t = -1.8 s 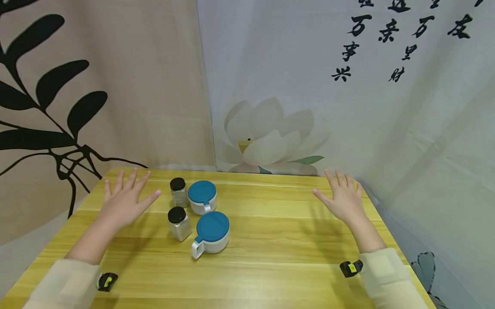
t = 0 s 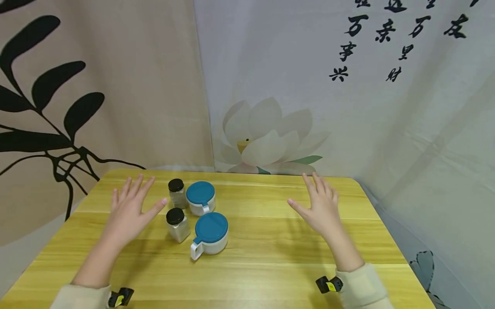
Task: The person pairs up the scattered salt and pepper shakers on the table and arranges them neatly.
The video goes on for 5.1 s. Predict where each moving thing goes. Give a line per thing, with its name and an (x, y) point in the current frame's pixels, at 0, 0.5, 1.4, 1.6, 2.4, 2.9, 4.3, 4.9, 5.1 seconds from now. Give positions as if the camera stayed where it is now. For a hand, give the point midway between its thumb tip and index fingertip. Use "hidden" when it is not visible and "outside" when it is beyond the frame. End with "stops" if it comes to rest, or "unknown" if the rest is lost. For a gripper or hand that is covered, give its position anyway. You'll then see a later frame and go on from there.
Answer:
left hand: (156, 188) (159, 192) (161, 198) (162, 200) (164, 201) (165, 202) (165, 206) (167, 209) (168, 210)
right hand: (291, 187) (286, 191) (270, 197) (266, 199) (254, 204) unknown

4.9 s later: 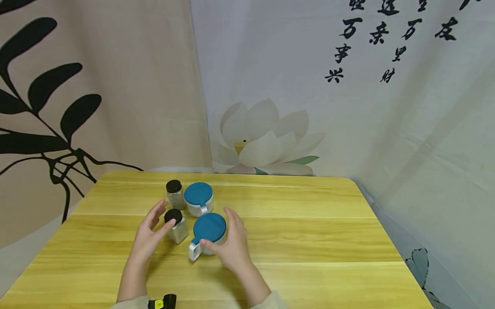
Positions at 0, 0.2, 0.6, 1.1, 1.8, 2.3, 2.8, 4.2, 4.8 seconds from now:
left hand: (165, 210) (166, 211) (167, 212) (167, 213) (170, 213) (172, 214) stops

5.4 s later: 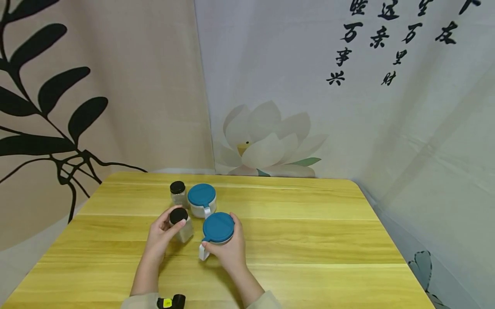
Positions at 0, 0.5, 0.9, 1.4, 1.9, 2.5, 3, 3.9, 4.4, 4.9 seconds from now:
glass shaker with black cap: (182, 225) (183, 223) (186, 223) (190, 223) (194, 224) (198, 224) (203, 226) (215, 228) (220, 229) (224, 230)
white seasoning pot with blue lid: (218, 233) (220, 233) (223, 232) (226, 229) (233, 228) (240, 228) (245, 229) (255, 231) (262, 231) (269, 233)
left hand: (179, 213) (180, 212) (183, 212) (188, 211) (192, 211) (197, 212) (203, 213) (215, 217) (221, 218) (225, 219)
right hand: (212, 226) (215, 225) (217, 224) (221, 221) (227, 220) (234, 220) (239, 222) (249, 224) (257, 225) (264, 227)

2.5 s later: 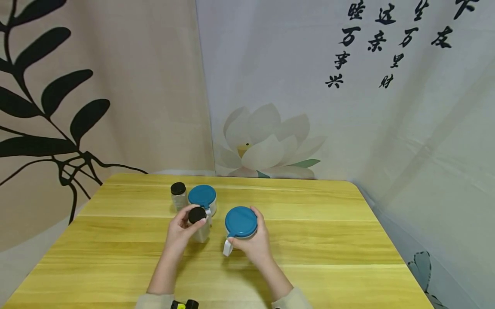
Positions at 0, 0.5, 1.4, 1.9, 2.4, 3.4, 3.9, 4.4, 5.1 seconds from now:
glass shaker with black cap: (199, 225) (204, 226) (215, 229) (220, 230) (224, 231) (238, 233) (244, 234) (248, 233) (255, 235)
white seasoning pot with blue lid: (241, 228) (245, 230) (255, 231) (262, 232) (269, 233) (282, 236) (287, 235) (295, 234) (301, 236)
left hand: (198, 213) (204, 214) (216, 217) (221, 219) (226, 219) (240, 221) (246, 222) (251, 221) (258, 223)
right hand: (235, 221) (240, 222) (250, 224) (257, 226) (264, 227) (278, 230) (284, 230) (291, 229) (297, 230)

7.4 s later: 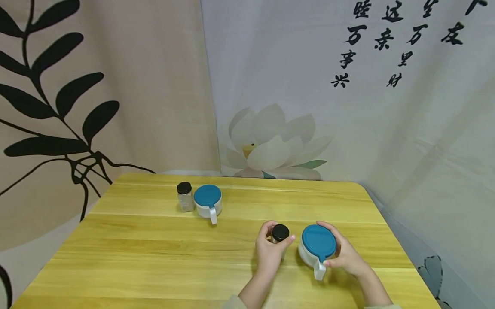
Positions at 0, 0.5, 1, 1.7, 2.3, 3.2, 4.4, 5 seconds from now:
left hand: (282, 230) (284, 231) (287, 232) (288, 232) (288, 233) (278, 225) (269, 222) (257, 218)
right hand: (315, 240) (314, 241) (313, 240) (314, 240) (315, 239) (319, 230) (318, 218) (308, 214)

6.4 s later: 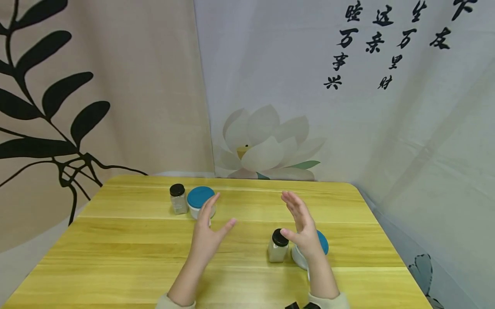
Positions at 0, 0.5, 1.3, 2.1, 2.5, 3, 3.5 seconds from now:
left hand: (224, 205) (211, 200) (189, 195) (171, 194) (168, 194) stops
right hand: (281, 209) (273, 207) (258, 208) (242, 209) (236, 209) (229, 209) (223, 209)

